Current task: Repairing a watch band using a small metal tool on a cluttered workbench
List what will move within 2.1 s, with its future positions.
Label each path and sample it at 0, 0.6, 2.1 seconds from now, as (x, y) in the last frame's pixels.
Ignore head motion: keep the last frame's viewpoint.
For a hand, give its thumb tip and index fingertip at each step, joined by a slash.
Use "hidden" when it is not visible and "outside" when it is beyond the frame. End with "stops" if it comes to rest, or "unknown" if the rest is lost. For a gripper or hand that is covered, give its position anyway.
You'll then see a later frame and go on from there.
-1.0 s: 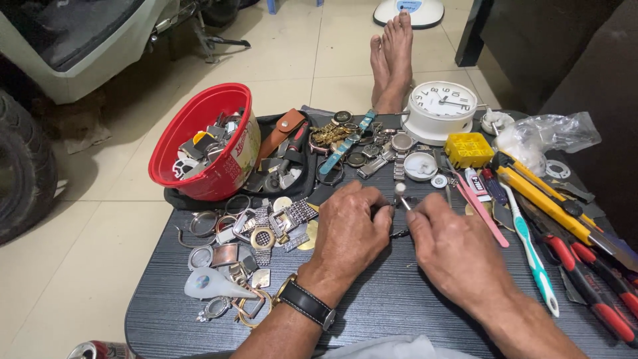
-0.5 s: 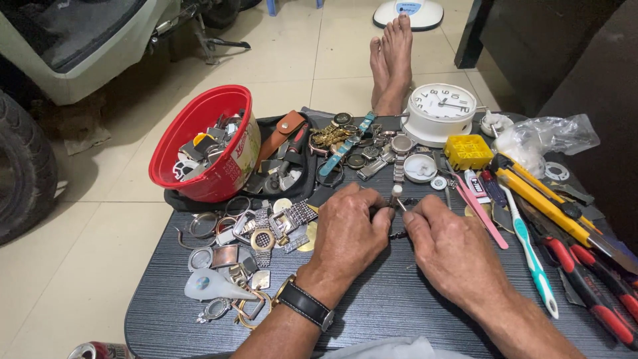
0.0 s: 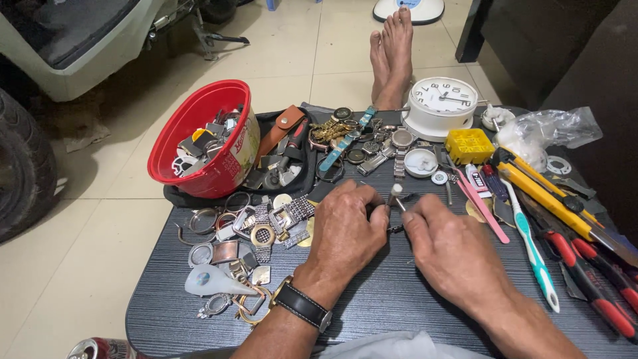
small metal watchmaker's hammer: (400, 202) (413, 192) (414, 183)
right hand: (411, 220)/(417, 231) (422, 208)/(422, 221) (424, 199)/(419, 213)

